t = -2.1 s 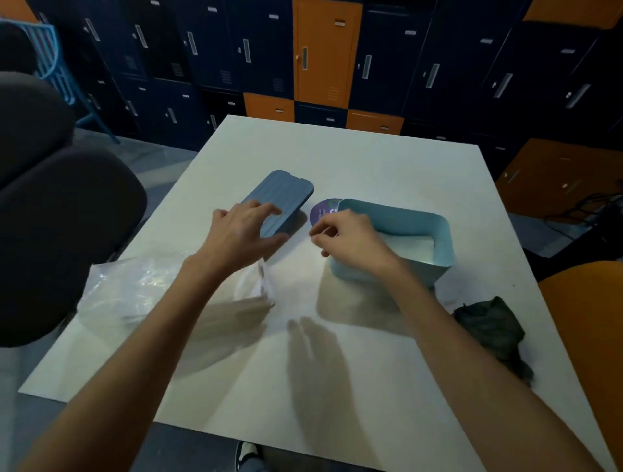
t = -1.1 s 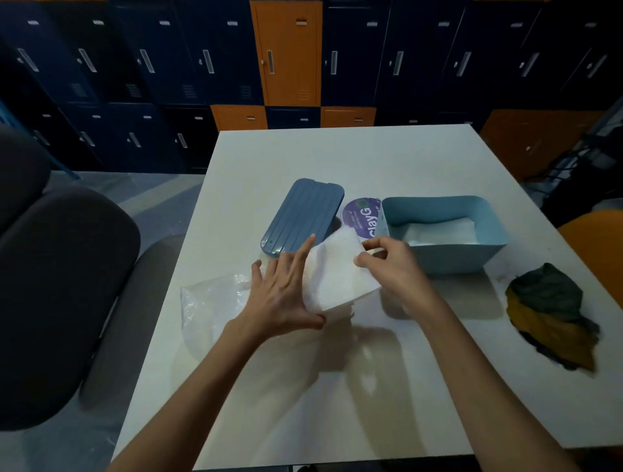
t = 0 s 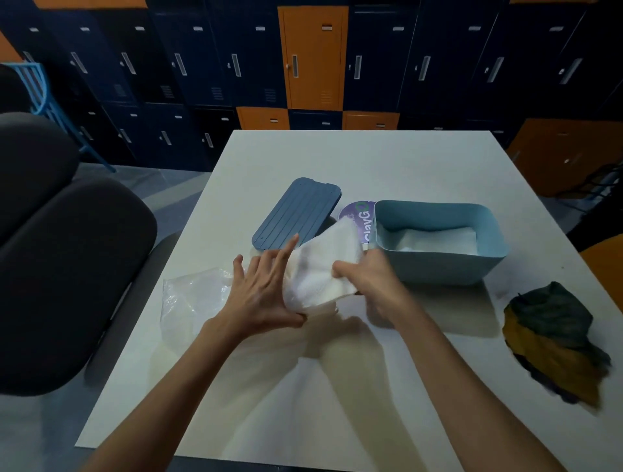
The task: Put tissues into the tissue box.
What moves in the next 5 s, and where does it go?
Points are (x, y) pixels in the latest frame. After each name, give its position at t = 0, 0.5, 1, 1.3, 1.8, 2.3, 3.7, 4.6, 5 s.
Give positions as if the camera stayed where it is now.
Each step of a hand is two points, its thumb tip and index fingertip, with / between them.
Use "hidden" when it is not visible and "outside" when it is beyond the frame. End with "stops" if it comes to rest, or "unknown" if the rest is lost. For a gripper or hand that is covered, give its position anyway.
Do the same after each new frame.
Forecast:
stack of white tissues: (319, 268) (359, 278) (428, 276) (419, 294) (438, 281) (441, 233) (434, 239) stops
stack of white tissues: hidden hidden hidden hidden hidden hidden (284, 288) (292, 275) (305, 273)
clear plastic tissue bag: (206, 306) (207, 306) (235, 305) (235, 305) (235, 305) (235, 305) (235, 305) (193, 306) (192, 302)
left hand: (305, 320)/(292, 235) (311, 324)/(293, 240) (369, 268)/(365, 254) (378, 294)/(377, 277) (371, 271)/(364, 262) (385, 221)/(383, 204) (292, 248)/(281, 226) (299, 315)/(280, 241) (299, 315)/(278, 239)
right hand: (331, 273)/(337, 271) (388, 278)/(388, 268) (457, 284)/(456, 267) (452, 314)/(458, 292) (494, 284)/(494, 269) (490, 225)/(496, 229) (322, 259)/(322, 252) (311, 266)/(307, 262) (316, 270)/(322, 276)

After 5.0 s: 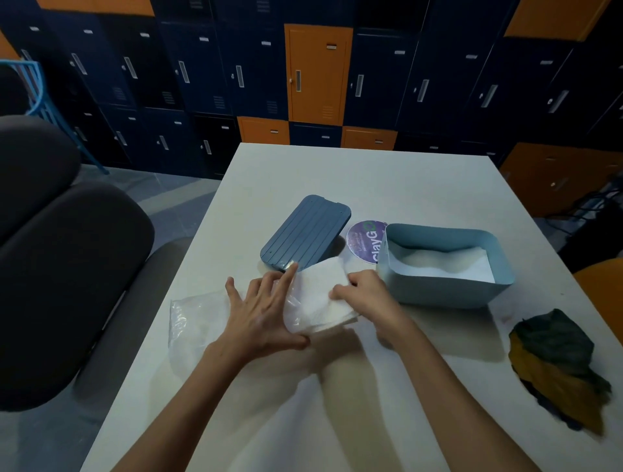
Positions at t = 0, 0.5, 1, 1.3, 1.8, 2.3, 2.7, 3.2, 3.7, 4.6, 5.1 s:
stack of white tissues: (319, 295) (335, 288) (331, 302) (328, 286) (346, 262) (430, 293) (456, 321) (457, 327) (509, 256) (455, 266) (436, 265)
clear plastic tissue bag: (214, 326) (210, 327) (213, 332) (212, 333) (242, 336) stops
left hand: (313, 337)/(293, 260) (310, 338)/(287, 260) (312, 341)/(291, 265) (310, 342)/(287, 266) (337, 284)/(314, 225) (410, 297)/(414, 275) (404, 311)/(399, 296) (405, 325)/(407, 294) (427, 242)/(428, 227) (407, 243)/(402, 223) (384, 265)/(386, 246)
right hand: (331, 292)/(336, 298) (367, 279)/(366, 268) (353, 300)/(361, 306) (347, 289)/(355, 282) (352, 281)/(387, 241) (466, 270)/(471, 256) (493, 340)/(507, 320) (494, 348)/(494, 320) (549, 259)/(554, 242) (495, 242)/(499, 231) (479, 258)/(464, 259)

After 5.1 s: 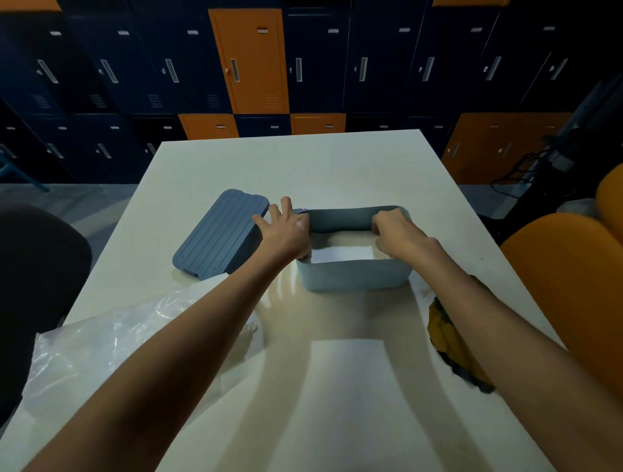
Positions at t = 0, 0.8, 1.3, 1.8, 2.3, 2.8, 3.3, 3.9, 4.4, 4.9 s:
stack of white tissues: hidden (208, 307) (203, 305) (214, 305) (220, 300) (243, 280) (318, 284) (345, 315) (349, 307) (366, 212)
clear plastic tissue bag: (112, 346) (89, 360) (84, 361) (72, 366) (74, 361) (73, 360) (102, 355) stops
left hand: (300, 255)/(301, 235) (220, 325)/(193, 265) (221, 341)/(190, 273) (219, 344)/(184, 262) (218, 346)/(188, 267) (223, 348)/(197, 268) (264, 286)/(266, 271) (301, 311)/(308, 302) (301, 310)/(302, 292) (309, 206)/(304, 205)
right hand: (394, 235)/(382, 237) (241, 286)/(237, 283) (218, 299)/(221, 291) (226, 285)/(237, 285) (232, 300)/(238, 296) (296, 265)/(284, 245) (380, 285)/(382, 259) (386, 323)/(386, 306) (397, 317)/(396, 292) (417, 201)/(415, 199)

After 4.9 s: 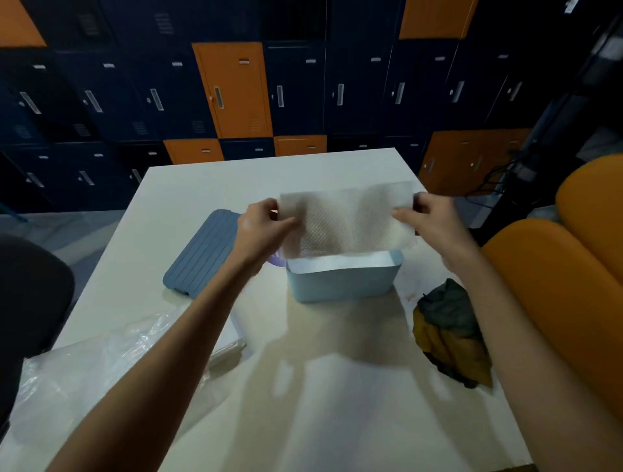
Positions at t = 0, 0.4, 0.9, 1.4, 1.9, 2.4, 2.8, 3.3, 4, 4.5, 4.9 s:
stack of white tissues: (347, 222) (345, 248) (336, 254) (329, 257) stops
stack of white tissues: hidden hidden hidden hidden (202, 335) (199, 325) (190, 327) (201, 320) (230, 295) (297, 293) (334, 317)
clear plastic tissue bag: (97, 375) (97, 375) (97, 375) (97, 375) (97, 375) (73, 381) (75, 390) (67, 391) (72, 391) (106, 383) (106, 383)
left hand: (295, 220)/(291, 220) (305, 241)/(290, 241) (295, 235)/(293, 232) (287, 246)/(290, 240) (256, 244)/(246, 225) (216, 365)/(191, 297) (215, 350)/(186, 298) (208, 363)/(178, 298) (210, 369)/(175, 294) (249, 296)/(253, 286) (286, 328)/(283, 292)
right hand: (393, 211)/(391, 210) (384, 237)/(390, 236) (379, 233)/(372, 227) (377, 247)/(367, 241) (305, 219)/(299, 216) (219, 317)/(234, 321) (204, 320)/(216, 305) (215, 309)/(220, 312) (291, 268)/(275, 258) (356, 286)/(351, 268) (381, 333)/(374, 302)

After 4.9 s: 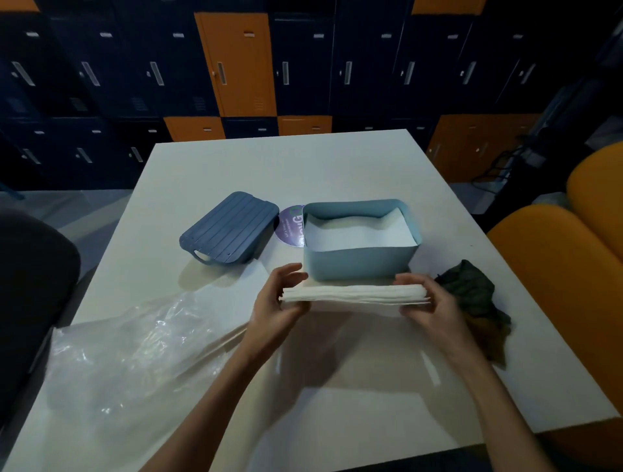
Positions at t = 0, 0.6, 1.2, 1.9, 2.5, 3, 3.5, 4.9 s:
stack of white tissues: (355, 294) (359, 286) (366, 285) (368, 215) (364, 228) (351, 233) (354, 228) (354, 228)
stack of white tissues: hidden hidden hidden hidden hidden hidden (247, 302) (241, 289)
clear plastic tissue bag: (141, 355) (141, 355) (141, 355) (141, 355) (141, 355) (141, 355) (141, 355) (121, 354)
left hand: (307, 304)/(304, 270) (305, 287)/(307, 285) (309, 297)/(313, 276) (314, 221)/(308, 221) (317, 222)/(312, 194) (301, 224)/(304, 221) (286, 189)/(280, 171) (248, 334)/(209, 266)
right hand: (399, 311)/(393, 281) (397, 289)/(402, 274) (401, 297)/(401, 281) (415, 217)/(420, 226) (411, 211)/(412, 191) (397, 229)/(388, 220) (353, 189)/(350, 177) (253, 286)/(261, 278)

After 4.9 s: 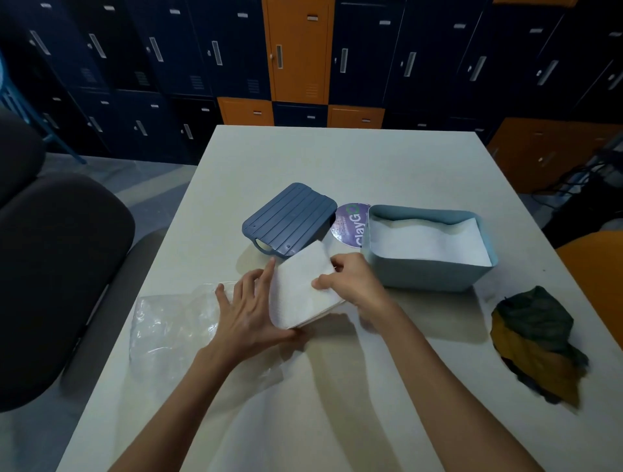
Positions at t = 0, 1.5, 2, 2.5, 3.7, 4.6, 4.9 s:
stack of white tissues: (305, 286) (418, 298) (415, 303) (419, 292) (418, 283) (441, 235) (439, 238)
clear plastic tissue bag: (195, 336) (244, 344) stops
left hand: (304, 331)/(270, 257) (394, 301)/(368, 257) (377, 281)/(376, 282) (367, 289)/(371, 279) (365, 286)/(374, 268) (391, 231)/(376, 215) (391, 216)/(380, 190)
right hand: (313, 284)/(320, 276) (431, 314)/(440, 294) (446, 296)/(444, 281) (454, 295)/(451, 276) (452, 299)/(459, 279) (482, 231)/(495, 248) (484, 224)/(501, 203)

